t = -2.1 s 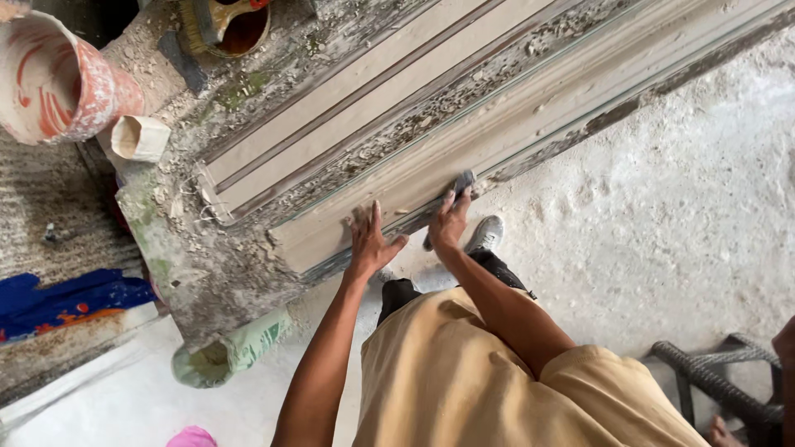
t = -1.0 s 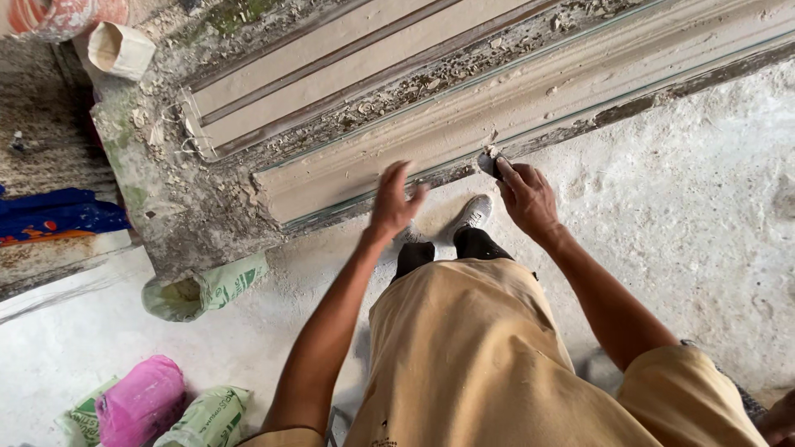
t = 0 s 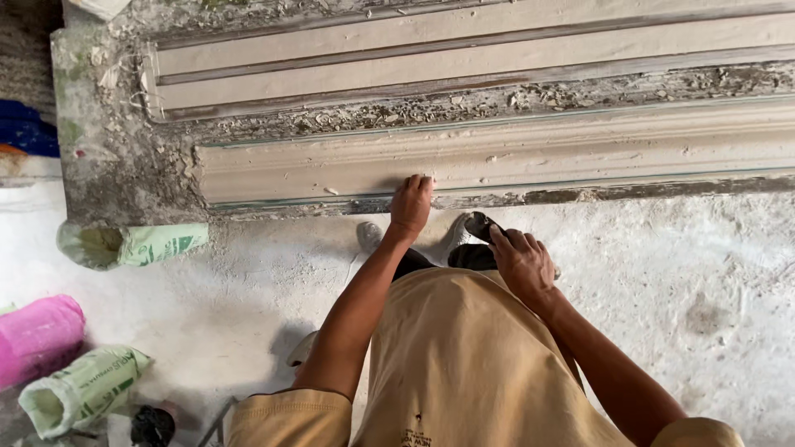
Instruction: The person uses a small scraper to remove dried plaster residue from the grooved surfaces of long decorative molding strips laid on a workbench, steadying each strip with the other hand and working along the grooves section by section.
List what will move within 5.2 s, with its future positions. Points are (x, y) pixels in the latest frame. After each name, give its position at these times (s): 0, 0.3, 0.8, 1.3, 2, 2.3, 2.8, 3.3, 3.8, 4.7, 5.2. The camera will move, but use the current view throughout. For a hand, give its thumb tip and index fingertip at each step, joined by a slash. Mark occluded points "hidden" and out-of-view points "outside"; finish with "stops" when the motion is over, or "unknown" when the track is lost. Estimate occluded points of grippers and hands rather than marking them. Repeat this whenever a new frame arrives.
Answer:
small dark-handled metal scraper: (489, 232) (493, 221) (494, 215) (501, 216) (519, 225) (511, 223) (503, 218) (461, 195) (428, 171) (452, 183) (433, 193)
left hand: (434, 182)/(433, 175) (435, 191)/(427, 171) (427, 178)/(419, 166) (436, 183)/(419, 162) (425, 191)/(420, 155) (437, 183)/(421, 153) (429, 183)/(421, 149) (385, 183)/(385, 173) (408, 189)/(390, 167) (401, 214)/(388, 192) (385, 223)/(374, 201)
right hand: (494, 248)/(493, 228) (496, 238)/(496, 219) (498, 232)/(499, 214) (506, 231)/(507, 215) (521, 241)/(524, 225) (514, 238)/(515, 222) (508, 232)/(509, 215) (469, 206)/(463, 189) (438, 177)/(450, 175) (456, 189)/(471, 182) (432, 194)/(449, 199)

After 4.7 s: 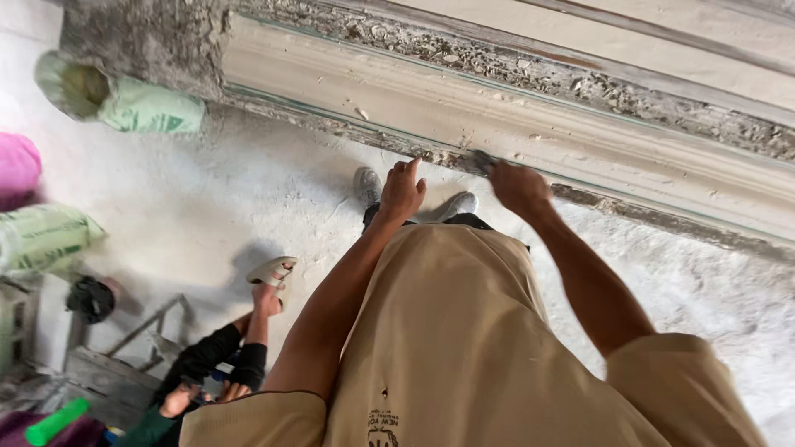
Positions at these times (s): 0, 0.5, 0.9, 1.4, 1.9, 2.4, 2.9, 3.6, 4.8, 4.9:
small dark-handled metal scraper: (487, 165) (465, 169) (418, 154) (404, 150) (431, 199) (424, 187) (448, 189) (451, 185) (565, 231) (572, 236)
left hand: (427, 178)/(422, 152) (408, 182)/(406, 156) (387, 174)/(385, 149) (345, 151)/(316, 142) (332, 160)/(299, 150) (279, 171)/(271, 147) (295, 138)/(284, 107) (418, 159)/(435, 120) (505, 223)/(543, 152) (504, 222)/(542, 152)
right hand: (490, 172)/(505, 171) (466, 169)/(477, 180) (413, 154)/(428, 166) (401, 157)/(414, 162) (424, 205)/(437, 198) (413, 183)/(431, 185) (436, 183)/(451, 187) (454, 183)/(467, 186) (568, 227)/(571, 228) (575, 231)/(577, 230)

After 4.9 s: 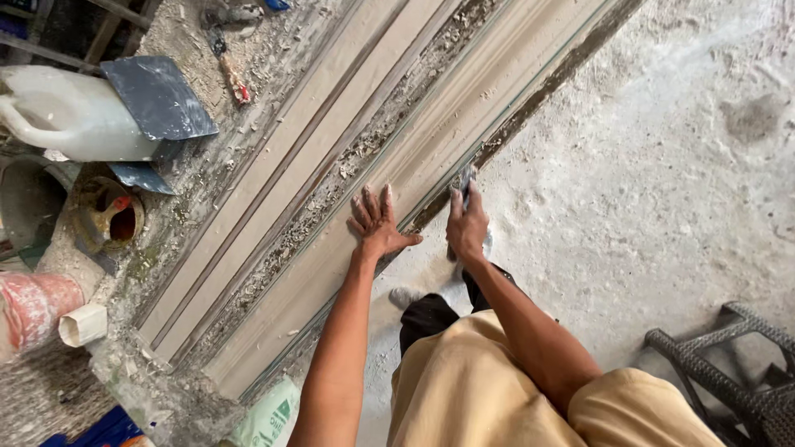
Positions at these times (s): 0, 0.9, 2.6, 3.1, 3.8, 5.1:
small dark-handled metal scraper: (466, 190) (530, 100) (373, 274) (438, 205) (510, 134) outside
left hand: (427, 240)/(382, 179) (425, 241)/(381, 175) (359, 263)/(330, 225) (360, 221)/(352, 217) (487, 130)/(442, 101) (528, 72)/(471, 52)
right hand: (457, 188)/(466, 179) (514, 99)/(524, 82) (385, 244)/(403, 227) (434, 197)/(448, 187) (519, 100)/(531, 95) outside

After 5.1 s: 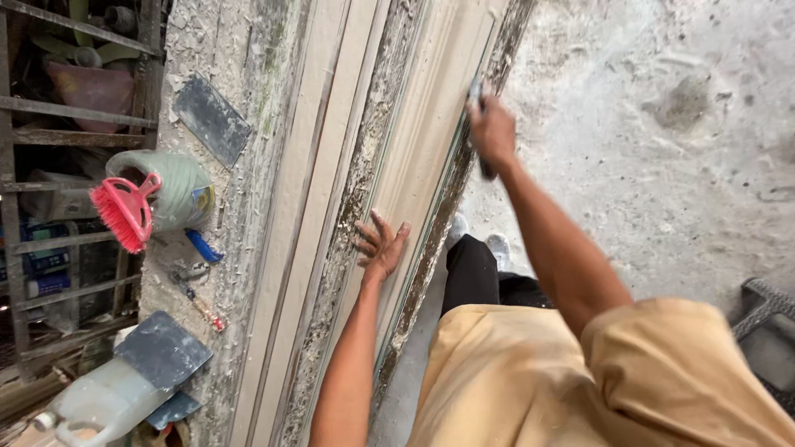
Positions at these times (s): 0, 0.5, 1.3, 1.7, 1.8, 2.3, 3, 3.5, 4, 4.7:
small dark-handled metal scraper: (478, 107) (498, 60) outside outside outside outside outside outside outside outside
left hand: (412, 219)/(368, 206) (398, 202)/(357, 200) (476, 70)/(416, 67) (483, 22)/(418, 28) outside outside outside outside outside outside
right hand: (466, 108)/(469, 110) (477, 53)/(491, 40) outside outside outside outside outside outside outside outside

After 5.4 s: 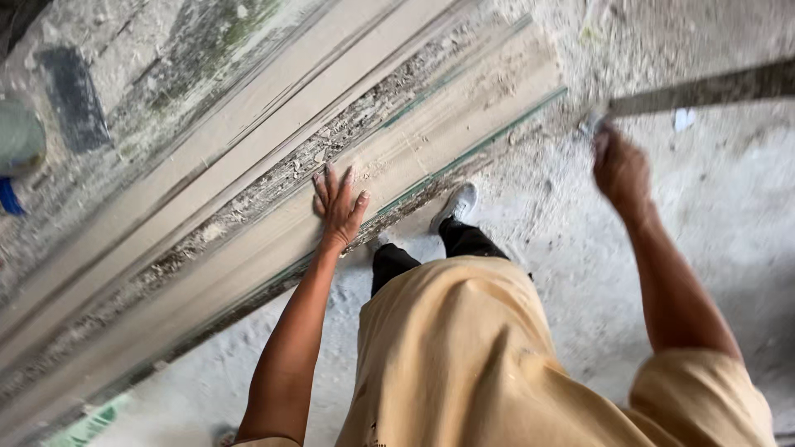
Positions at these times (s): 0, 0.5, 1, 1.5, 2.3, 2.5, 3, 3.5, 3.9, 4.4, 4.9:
small dark-handled metal scraper: (599, 132) (474, 192) (473, 180) (463, 183) (389, 181) (375, 184) (343, 209) (368, 98) (396, 62) (407, 71) outside
left hand: (370, 187)/(349, 159) (380, 250)/(378, 245) (366, 264)/(363, 278) (358, 313)/(366, 324) (367, 245)/(375, 249) (351, 260)/(355, 262) (326, 273)/(340, 277) (331, 230)/(335, 234) (353, 161)/(325, 169) (409, 143)/(340, 140) (415, 149)/(347, 147)
right hand: (584, 140)/(576, 145) (469, 199)/(476, 188) (465, 180)/(470, 185) (470, 195)/(460, 174) (404, 189)/(381, 176) (389, 195)/(368, 182) (356, 211)/(331, 200) (382, 108)/(363, 89) (410, 70)/(390, 54) (410, 73)/(405, 59) outside

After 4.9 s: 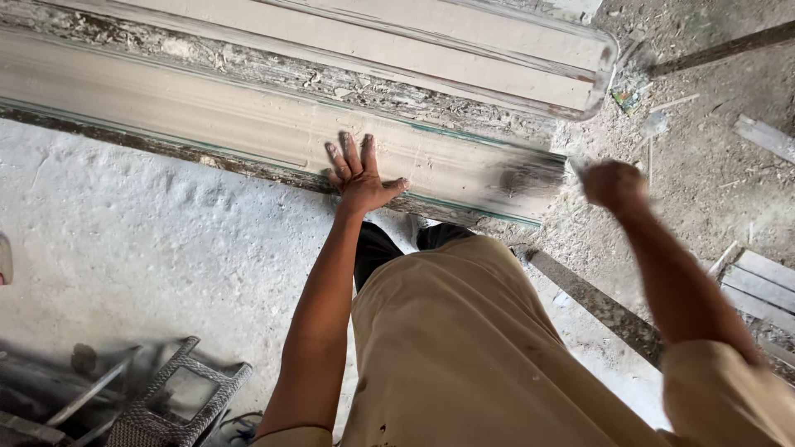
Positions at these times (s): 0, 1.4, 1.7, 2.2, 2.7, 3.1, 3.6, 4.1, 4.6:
small dark-handled metal scraper: (581, 174) (445, 105) (374, 85) (488, 114) (306, 67) (479, 120) (172, 54) (508, 148) (519, 171)
left hand: (412, 182)/(367, 129) (375, 181)/(299, 145) (362, 170)/(290, 141) (376, 161)/(298, 140) (375, 162)/(302, 139) (379, 166)/(311, 142) (341, 191)/(331, 158) (291, 141)/(264, 115) (337, 166)/(290, 114)
right hand: (583, 165)/(589, 154) (453, 122)/(439, 112) (384, 92)/(374, 86) (505, 117)/(475, 107) (323, 71)/(309, 69) (487, 117)/(472, 113) (184, 59)/(182, 46) (495, 144)/(503, 137) (525, 171)/(528, 174)

